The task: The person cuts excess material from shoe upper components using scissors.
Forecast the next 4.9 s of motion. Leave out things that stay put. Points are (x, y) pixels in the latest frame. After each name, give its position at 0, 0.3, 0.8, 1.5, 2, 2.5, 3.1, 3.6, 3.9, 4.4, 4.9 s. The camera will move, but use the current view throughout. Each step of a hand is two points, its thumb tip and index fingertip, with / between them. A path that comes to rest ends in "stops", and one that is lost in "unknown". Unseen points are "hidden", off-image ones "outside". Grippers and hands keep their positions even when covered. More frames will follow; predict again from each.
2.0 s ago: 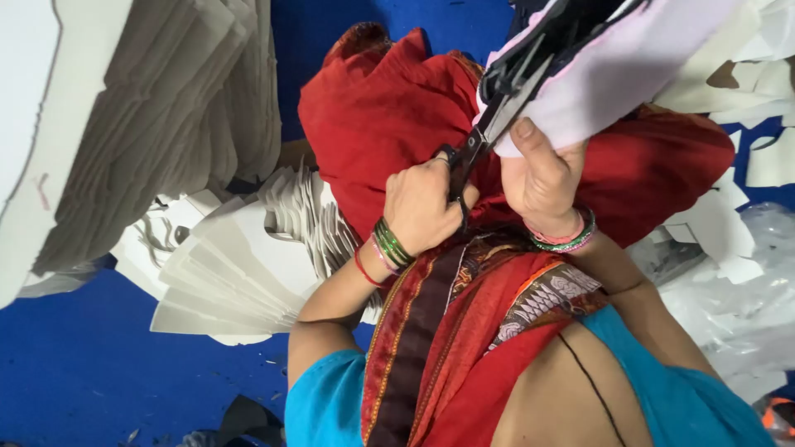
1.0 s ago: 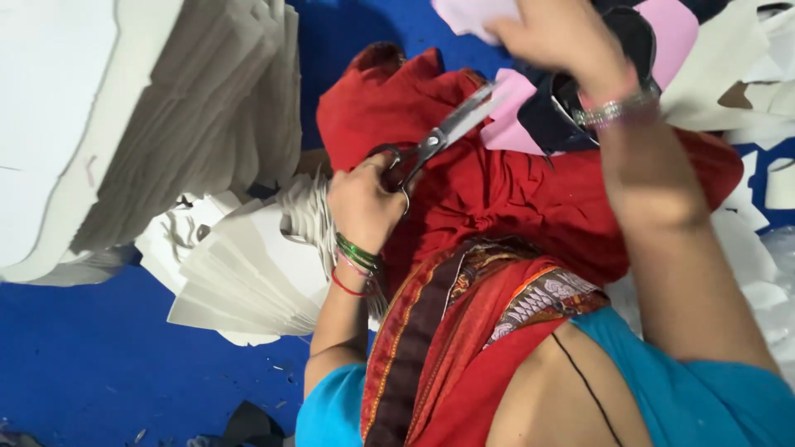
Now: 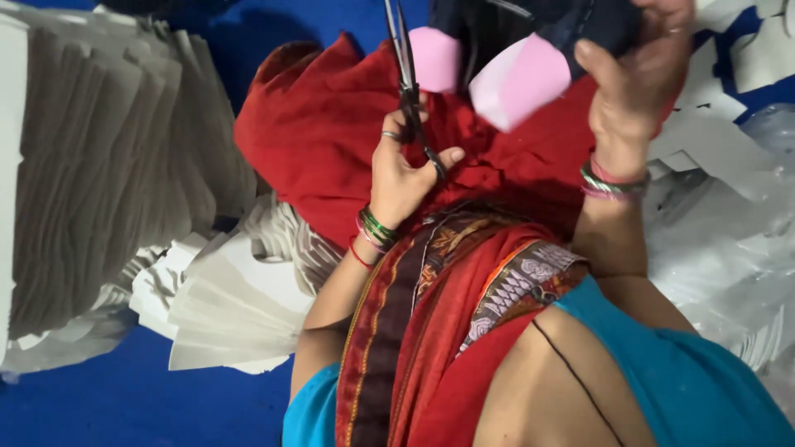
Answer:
large metal scissors: (409, 94) (441, 71) (414, 83) outside outside outside outside (339, 19) (336, 22) outside outside
pink and navy shoe upper: (553, 50) (532, 71) (521, 62) (616, 18) (581, 13) (632, 43) (614, 80) (611, 43) (667, 73) (635, 39) (675, 33)
left hand: (460, 152)/(423, 114) (493, 126)/(469, 95) (462, 101)/(430, 76) (372, 34)/(354, 28) (566, 86)/(599, 27) (518, 121)/(550, 108) (521, 107)/(512, 61) (403, 39)/(394, 28) (327, 37)/(320, 30) (337, 54)/(318, 35) (340, 43)/(319, 28)
right hand: (582, 61)/outside (557, 86)/outside (543, 99)/(545, 62) (712, 43)/outside (555, 64)/(626, 8) (661, 39)/outside (527, 111)/(525, 76) (699, 55)/(594, 3) (589, 127)/(599, 72) (643, 75)/(640, 24) (594, 87)/(620, 29)

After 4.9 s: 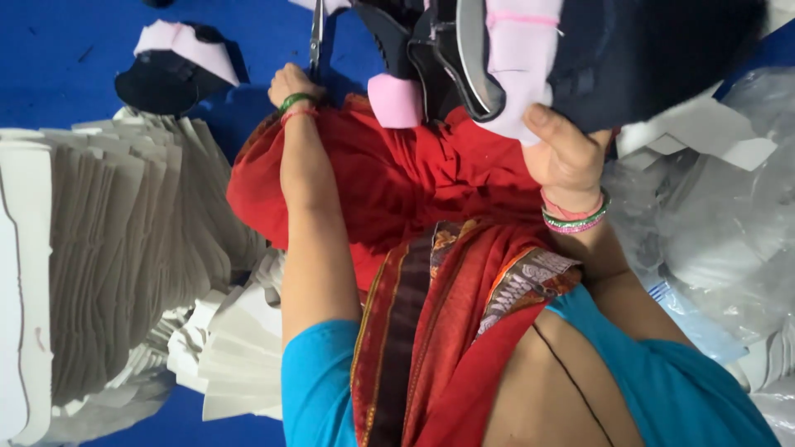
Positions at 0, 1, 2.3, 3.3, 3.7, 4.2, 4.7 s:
large metal scissors: (316, 43) (448, 114) (426, 173) (422, 165) (419, 166) (427, 161) (353, 156)
pink and navy shoe upper: (590, 62) (589, 79) (615, 77) (592, 81) (584, 82) (592, 84) (558, 80)
left hand: (321, 93)/(301, 83) (466, 134)/(440, 118) (379, 224)/(376, 186) (395, 215)/(377, 162) (380, 213)/(360, 154) (379, 212)/(368, 153) (423, 189)/(388, 145)
right hand: (540, 112)/(552, 57) (503, 143)/(531, 78) (549, 120)/(577, 70) (525, 112)/(534, 77) (510, 130)/(522, 100) (518, 130)/(539, 95) (500, 119)/(510, 73)

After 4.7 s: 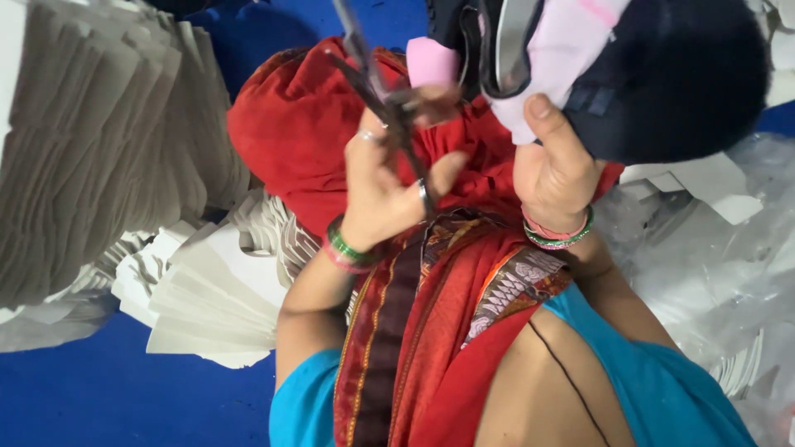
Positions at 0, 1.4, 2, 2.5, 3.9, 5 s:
large metal scissors: (388, 106) (436, 88) (415, 158) (435, 152) (450, 146) (434, 151)
pink and navy shoe upper: (615, 75) (572, 97) (603, 104) (593, 101) (569, 106) (568, 99)
left hand: (455, 158)/(429, 102) (464, 151)/(434, 102) (339, 186)/(347, 128) (366, 192)/(375, 126) (388, 194)/(390, 130) (371, 203)/(375, 147)
right hand: (543, 104)/(565, 58) (548, 127)/(548, 91) (556, 151)/(560, 108) (541, 135)/(552, 106) (533, 141)/(532, 105) (532, 132)/(527, 111)

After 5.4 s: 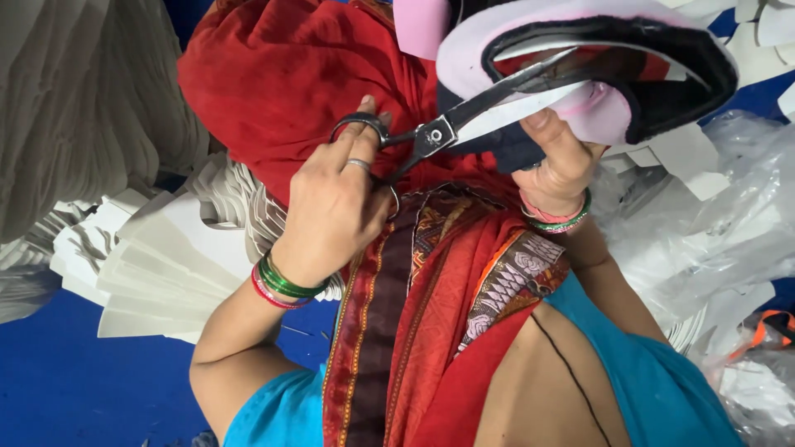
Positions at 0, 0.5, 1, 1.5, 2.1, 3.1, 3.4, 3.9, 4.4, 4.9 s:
large metal scissors: (436, 135) (439, 136) (438, 139) (388, 142) (419, 150) (415, 154) (405, 143) (402, 148) (408, 158) (387, 139)
pink and navy shoe upper: (584, 77) (578, 78) (572, 81) (576, 81) (583, 100) (553, 115) (548, 116) (541, 120) (541, 113) (547, 109)
left hand: (382, 199)/(377, 120) (379, 199)/(380, 134) (392, 198)/(396, 144) (354, 201)/(361, 134) (338, 194)/(352, 130) (342, 205)/(351, 141) (348, 202)/(354, 160) (328, 199)/(338, 131) (338, 209)/(353, 167) (300, 176)/(315, 116)
right hand: (530, 110)/(531, 87) (523, 112)/(525, 91) (512, 113)/(512, 99) (560, 107)/(570, 73) (523, 145)/(545, 101) (541, 150)/(543, 100) (567, 138)/(552, 100) (569, 138)/(561, 103) (551, 134)/(536, 101) (543, 131)/(533, 79)

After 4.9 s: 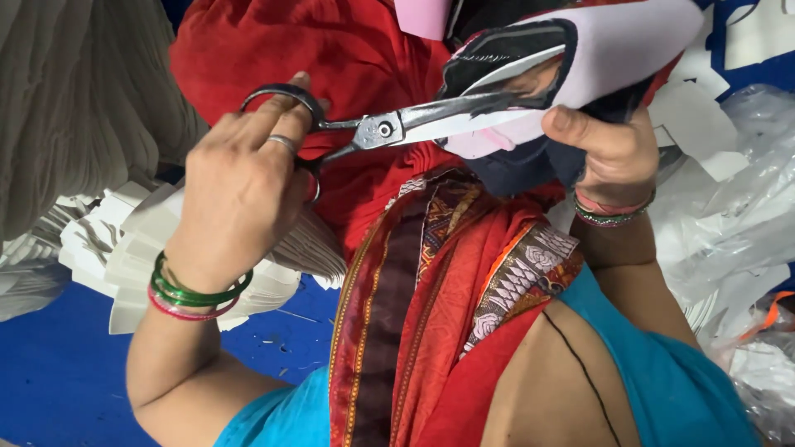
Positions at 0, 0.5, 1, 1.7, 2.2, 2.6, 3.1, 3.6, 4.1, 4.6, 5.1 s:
large metal scissors: (384, 129) (386, 136) (365, 107) (449, 59) (410, 133) (375, 126) (395, 134) (387, 125) (388, 131) (390, 111) (473, 36)
pink and navy shoe upper: (553, 93) (551, 99) (538, 78) (544, 66) (570, 68) (595, 60) (562, 61) (608, 52) (588, 56) (609, 36) (580, 50)
left hand: (294, 170)/(306, 107) (286, 164)/(308, 113) (338, 179)/(341, 130) (476, 131)/(429, 110) (392, 197)/(390, 184) (295, 156)/(293, 119) (349, 181)/(334, 169) (306, 169)/(312, 125) (359, 187)/(356, 166) (388, 158)/(378, 114) (523, 99)/(494, 34)
right hand: (549, 117)/(538, 60) (541, 135)/(530, 114) (591, 70)/(566, 48) (566, 122)/(553, 61) (606, 87)/(596, 98) (614, 94)/(608, 88) (616, 82)/(620, 69) (621, 100)/(623, 49) (605, 89)/(611, 37) (623, 82)/(636, 22) (510, 95)/(498, 57)

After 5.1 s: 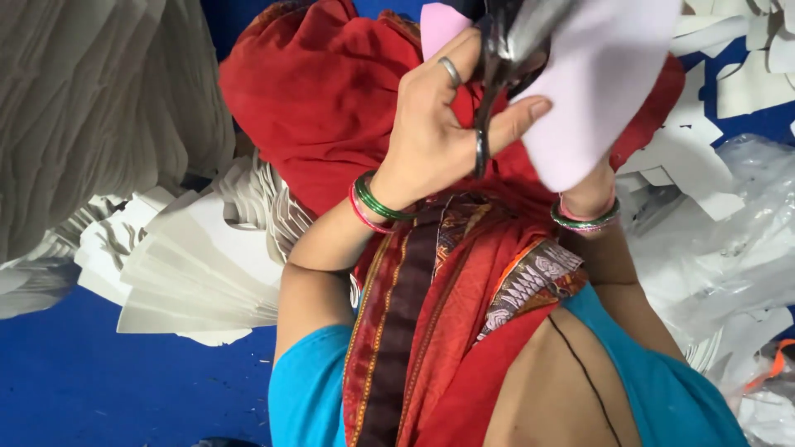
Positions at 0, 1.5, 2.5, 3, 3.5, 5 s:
large metal scissors: (499, 56) (448, 128) (453, 125) (428, 108) (442, 116) (443, 121)
pink and navy shoe upper: (590, 75) (605, 55) (606, 55) (609, 48) (616, 49) (599, 56)
left hand: (541, 112)/(517, 55) (395, 179)/(397, 145) (404, 175)/(404, 146) (395, 159)/(389, 130) (391, 172)/(387, 149) (451, 172)/(452, 154)
right hand: (526, 113)/(516, 80) (586, 99)/(608, 38) (555, 102)/(578, 48) (584, 87)/(616, 25) (544, 104)/(586, 36) (573, 102)/(597, 32)

